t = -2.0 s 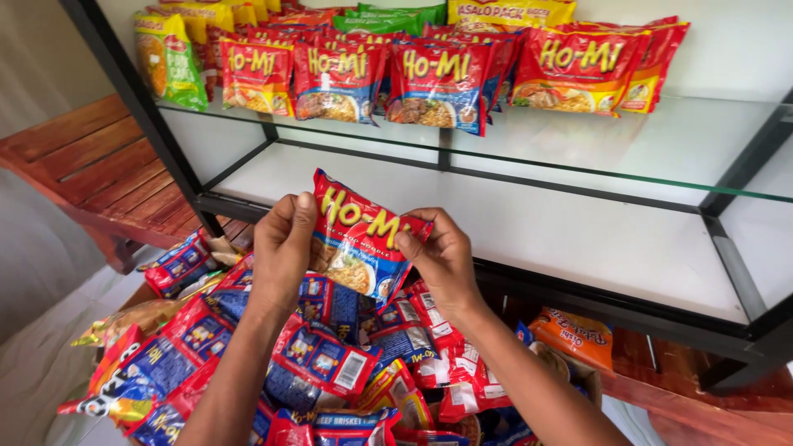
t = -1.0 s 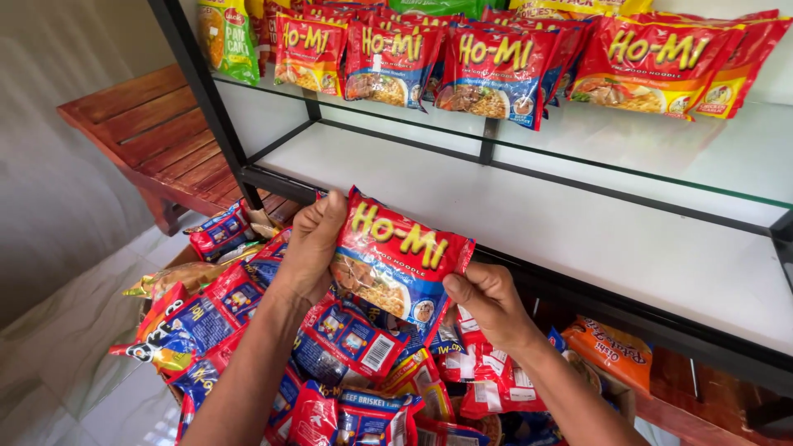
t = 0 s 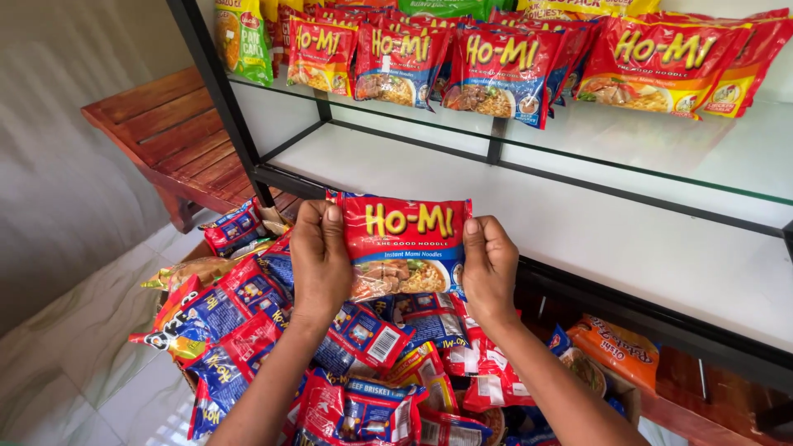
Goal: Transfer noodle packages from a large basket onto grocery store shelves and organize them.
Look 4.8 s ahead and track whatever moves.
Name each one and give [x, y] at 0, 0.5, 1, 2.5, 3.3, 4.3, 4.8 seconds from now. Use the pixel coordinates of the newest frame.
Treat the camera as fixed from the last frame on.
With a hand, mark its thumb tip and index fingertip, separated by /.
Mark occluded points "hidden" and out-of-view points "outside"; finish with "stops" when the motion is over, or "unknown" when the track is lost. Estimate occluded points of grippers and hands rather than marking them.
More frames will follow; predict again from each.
red and blue Ho-Mi noodle packet: [403, 245] [406, 240] [412, 241] [724, 90] [717, 57] [636, 72] [648, 77]
left hand: [334, 206]/[337, 223] [345, 218]/[349, 229] [379, 253]/[348, 204] [646, 59]/[649, 63] [672, 133]/[610, 49] [679, 135]/[657, 80] [680, 134]/[663, 85]
right hand: [471, 222]/[457, 241] [472, 233]/[467, 247] [473, 238]/[472, 218] outside/[790, 68] outside/[789, 43] [671, 65]/[678, 19] [728, 41]/[763, 69]

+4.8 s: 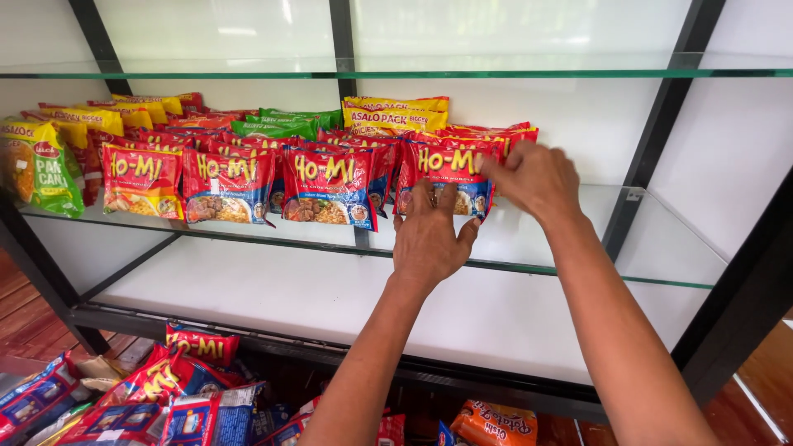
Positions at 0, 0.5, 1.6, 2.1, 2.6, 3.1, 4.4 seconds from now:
red and blue Ho-Mi noodle packet: outside outside outside outside [244, 397] [263, 364] [450, 185]
left hand: [474, 225]/[452, 186] [473, 224]/[452, 193] [156, 445]/[168, 432] outside [203, 405]/[169, 370] [160, 339]/[187, 367] [397, 165]/[377, 158]
right hand: [487, 151]/[516, 168] [467, 208]/[496, 172] outside [218, 443]/[223, 427] [306, 349]/[267, 361] [329, 336]/[314, 358] [488, 178]/[493, 204]

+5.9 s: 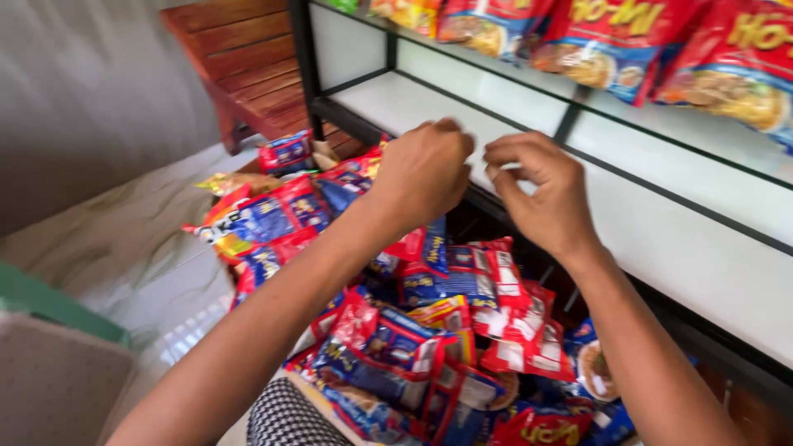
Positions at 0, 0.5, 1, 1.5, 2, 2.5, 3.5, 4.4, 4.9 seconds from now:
red and blue Ho-Mi noodle packet: [418, 248] [396, 224] [453, 192] [474, 202] [491, 174] [568, 137] outside [780, 79] [780, 79]
left hand: [463, 166]/[458, 163] [368, 213]/[377, 206] [425, 152]/[414, 172] [436, 184]/[436, 182] [443, 194]/[417, 163] [536, 139]/[535, 107] [737, 86]/outside outside/[777, 34] outside/[788, 28]
right hand: [491, 170]/[488, 157] [419, 213]/[412, 191] [507, 176]/[487, 168] [529, 166]/[509, 177] [491, 189]/[479, 169] [614, 167]/[636, 121] outside outside outside

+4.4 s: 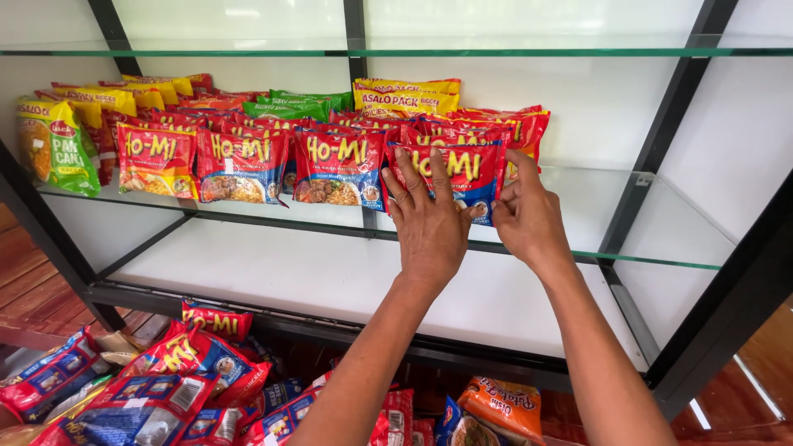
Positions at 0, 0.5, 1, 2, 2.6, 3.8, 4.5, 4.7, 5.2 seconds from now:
red and blue Ho-Mi noodle packet with sticker: outside outside outside [209, 393] [222, 394] [230, 345] [321, 189] [337, 166] [338, 175]
left hand: [481, 207]/[431, 151] [484, 212]/[433, 149] [316, 336]/[304, 271] [57, 418]/[153, 397] [137, 405]/[160, 401] [160, 367]/[152, 367] [258, 184]/[258, 202] [278, 157]/[263, 154] [294, 171]/[292, 173]
right hand: [500, 207]/[511, 154] [501, 197]/[522, 158] [330, 272]/[332, 269] [245, 328]/[242, 328] [258, 359]/[244, 349] [281, 349]/[279, 326] [360, 184]/[379, 189] [371, 161]/[391, 166] [370, 189]/[377, 177]

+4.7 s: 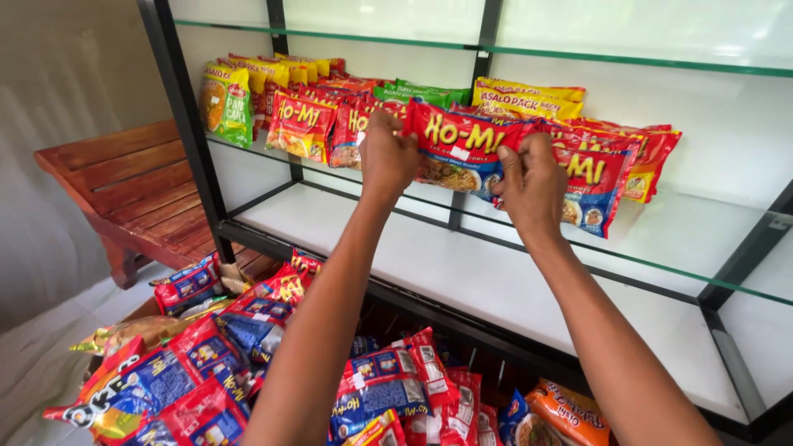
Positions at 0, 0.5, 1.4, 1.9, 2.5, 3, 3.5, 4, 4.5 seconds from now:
red and blue Ho-Mi noodle packet: hidden hidden hidden hidden [294, 340] [367, 327] [570, 284] [770, 156] [730, 158]
left hand: [411, 136]/[398, 131] [415, 152]/[412, 153] [394, 224]/[390, 200] [150, 393]/[165, 372] [228, 357]/[235, 334] [308, 306]/[323, 317] [514, 280]/[505, 300] [707, 155]/[713, 147] [710, 176]/[696, 159]
right hand: [498, 150]/[516, 158] [487, 177]/[497, 167] [402, 226]/[403, 216] outside [338, 328]/[308, 322] [427, 309]/[409, 311] [645, 263]/[634, 272] outside [777, 174]/[783, 167]

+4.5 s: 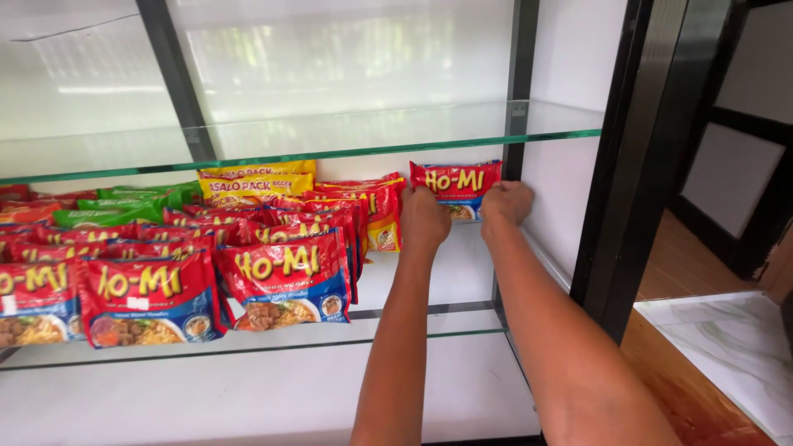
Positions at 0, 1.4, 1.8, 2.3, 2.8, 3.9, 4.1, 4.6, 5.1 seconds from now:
red and blue Ho-Mi noodle packet: [456, 190] [453, 194] [453, 195] [433, 197] hidden hidden hidden hidden hidden
left hand: [446, 211]/[432, 199] [434, 234]/[427, 209] [436, 233]/[432, 215] [451, 242]/[448, 233] [295, 422]/[288, 408] outside outside outside outside
right hand: [494, 192]/[495, 186] [481, 204]/[490, 199] [483, 204]/[496, 194] [472, 175]/[475, 171] [259, 327]/[257, 324] outside outside outside outside

